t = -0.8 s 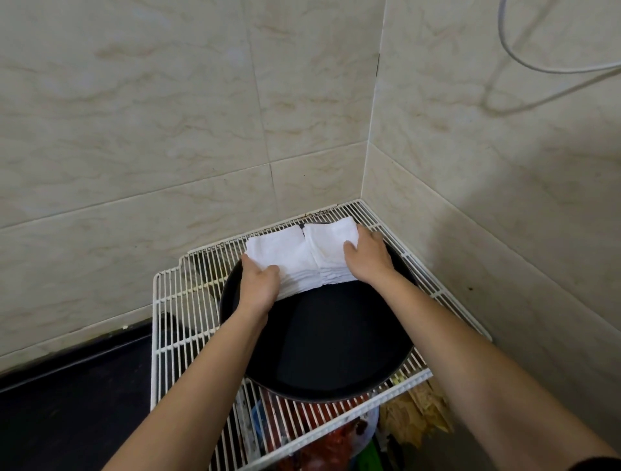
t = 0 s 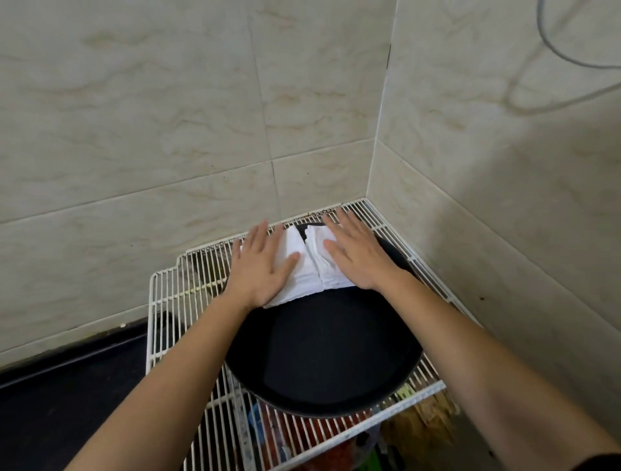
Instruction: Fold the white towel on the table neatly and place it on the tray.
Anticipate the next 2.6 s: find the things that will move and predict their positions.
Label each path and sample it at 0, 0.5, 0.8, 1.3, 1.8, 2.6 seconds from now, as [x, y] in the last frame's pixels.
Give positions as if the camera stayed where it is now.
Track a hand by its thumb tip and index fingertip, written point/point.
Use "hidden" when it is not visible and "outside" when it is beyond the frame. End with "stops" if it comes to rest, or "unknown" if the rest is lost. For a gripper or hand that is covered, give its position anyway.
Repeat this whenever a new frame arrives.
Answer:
stack of folded white towels: [330, 255] [339, 253] stops
left hand: [294, 251]/[276, 221] [264, 260]/[251, 241] [285, 282]/[247, 249] [277, 264]/[257, 239] [291, 229]/[286, 245] [263, 240]/[271, 234]
right hand: [328, 240]/[328, 214] [359, 238]/[360, 224] [360, 260]/[364, 228] [367, 276]/[359, 253] [308, 302]/[286, 295] [295, 299]/[277, 296]

